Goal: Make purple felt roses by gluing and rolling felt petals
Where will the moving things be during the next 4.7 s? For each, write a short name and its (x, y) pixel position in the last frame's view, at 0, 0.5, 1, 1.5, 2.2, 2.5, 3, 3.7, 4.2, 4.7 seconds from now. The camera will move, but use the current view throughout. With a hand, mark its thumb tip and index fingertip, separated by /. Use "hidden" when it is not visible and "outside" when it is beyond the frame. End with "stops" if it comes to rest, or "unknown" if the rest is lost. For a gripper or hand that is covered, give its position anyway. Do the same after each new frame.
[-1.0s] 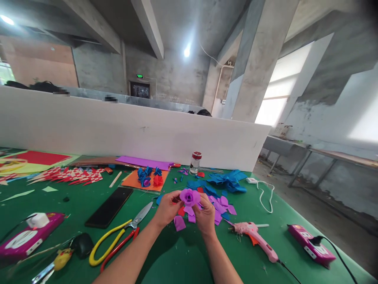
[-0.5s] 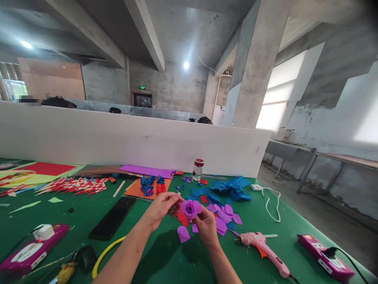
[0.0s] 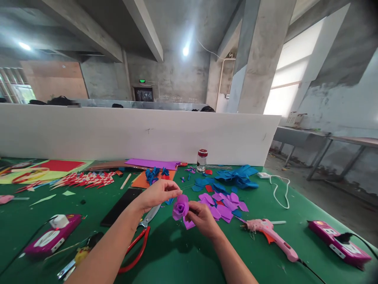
purple felt rose on a stick: (181, 207) (182, 208) (191, 195) (199, 189) (201, 187) (195, 185) (192, 185) (194, 186) (199, 190) (199, 190)
left hand: (182, 193)/(181, 196) (185, 198)/(181, 204) (179, 183)/(179, 188) (192, 198)/(191, 203) (204, 199)/(200, 200) (199, 199)/(195, 200) (195, 199)/(192, 200) (196, 200)/(193, 201) (200, 204)/(196, 206) (201, 205)/(197, 207)
right hand: (184, 212)/(181, 215) (183, 212)/(181, 217) (192, 202)/(187, 206) (201, 194)/(197, 198) (203, 192)/(199, 195) (204, 191)/(202, 189) (197, 197)/(197, 199) (199, 195)/(196, 197) (196, 197)/(197, 199) (196, 198)/(198, 200)

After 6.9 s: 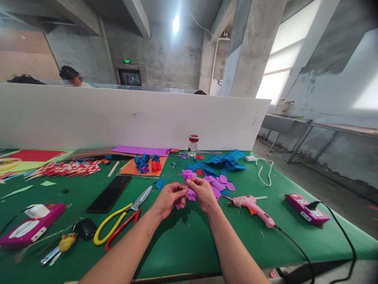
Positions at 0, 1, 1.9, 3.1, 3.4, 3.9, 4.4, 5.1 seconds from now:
purple felt rose on a stick: (188, 176) (189, 178) (187, 179) (183, 179) (183, 181) (185, 181) (185, 182) (178, 174)
left hand: (190, 191)/(187, 192) (187, 194)/(185, 198) (187, 185)/(188, 192) (185, 186)/(184, 192) (185, 188)/(184, 194) (186, 189)/(185, 195) (187, 190)/(185, 196) (181, 181)/(181, 186)
right hand: (186, 181)/(189, 184) (186, 186)/(188, 185) (186, 185)/(190, 186) (192, 179)/(192, 181) (189, 185)/(184, 182) (188, 185)/(184, 185) (187, 184)/(187, 184) (183, 184)/(190, 195)

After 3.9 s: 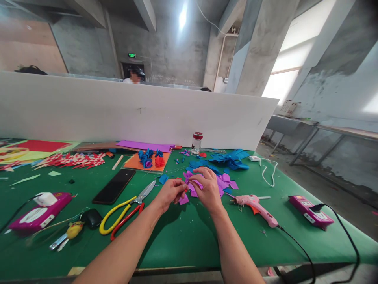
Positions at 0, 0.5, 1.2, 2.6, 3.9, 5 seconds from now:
purple felt rose on a stick: (189, 177) (189, 177) (182, 169) (190, 173) stops
left hand: (191, 184)/(189, 190) (191, 185)/(189, 191) (185, 176)/(185, 182) (192, 181)/(190, 189) (190, 183)/(191, 189) (193, 184)/(192, 190)
right hand: (192, 181)/(188, 181) (192, 179)/(192, 179) (188, 180)/(193, 190) (188, 177)/(187, 180) (188, 179)/(188, 182) (190, 181)/(192, 186)

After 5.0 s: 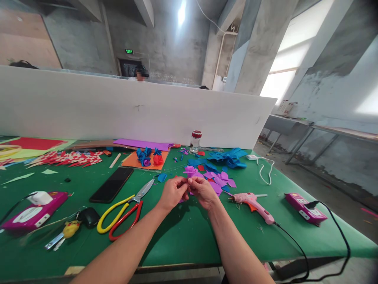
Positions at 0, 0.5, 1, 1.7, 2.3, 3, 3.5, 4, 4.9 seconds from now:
purple felt rose on a stick: (190, 172) (189, 171) (186, 170) (187, 171) (188, 168) (181, 170) (180, 167) (183, 167) (184, 170)
pink hot glue gun: (252, 202) (252, 202) (252, 202) (252, 202) (252, 202) (252, 202) (252, 202) (253, 201) (221, 176)
left hand: (192, 182)/(191, 189) (192, 182)/(190, 185) (188, 180)/(187, 183) (187, 182)/(187, 185) (189, 178)/(186, 178) (189, 177)/(186, 177) (186, 174)/(184, 176) (188, 175)/(186, 176) (189, 177)/(186, 179)
right hand: (189, 180)/(191, 185) (188, 178)/(188, 181) (192, 175)/(193, 180) (184, 180)/(186, 179) (190, 175)/(190, 176) (188, 177)/(190, 177) (218, 185)/(217, 181) (256, 206)/(257, 208) (221, 185)/(218, 181)

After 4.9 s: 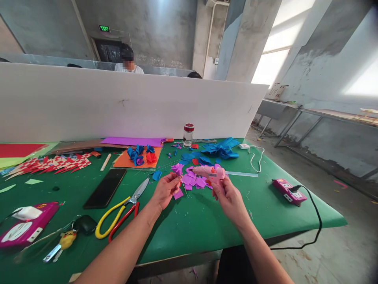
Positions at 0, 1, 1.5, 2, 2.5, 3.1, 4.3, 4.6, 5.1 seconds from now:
pink hot glue gun: (214, 174) (205, 175) (205, 175) (205, 176) (207, 176) (207, 178) (239, 172) (244, 184) (247, 187)
right hand: (214, 184)/(211, 179) (207, 187)/(205, 176) (207, 187)/(205, 177) (208, 187)/(205, 178) (209, 187)/(207, 178) (207, 185)/(208, 184) (239, 181)/(240, 182) (248, 193)/(247, 190) (229, 183)/(225, 176)

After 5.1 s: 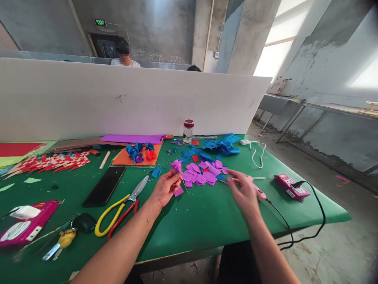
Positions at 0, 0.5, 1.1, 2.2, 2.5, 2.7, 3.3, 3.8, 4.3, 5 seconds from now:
purple felt rose on a stick: (177, 166) (177, 167) (178, 168) (171, 164) (169, 162) (171, 163) (177, 166) (178, 167) (173, 165) (177, 168)
left hand: (183, 175)/(180, 176) (183, 175)/(181, 177) (183, 175)/(182, 177) (178, 171)/(177, 172) (176, 171)/(176, 173) (176, 172)/(176, 173) (180, 173)/(180, 176) (181, 174)/(180, 177) (178, 172)/(177, 174) (181, 176)/(180, 177)
right hand: (229, 179)/(226, 172) (190, 177)/(187, 169) (188, 177)/(183, 171) (193, 178)/(190, 176) (187, 164)/(188, 168) (188, 163)/(189, 172) (182, 170)/(180, 171) (179, 174)/(183, 171) (185, 170)/(186, 173) (177, 174)/(178, 175)

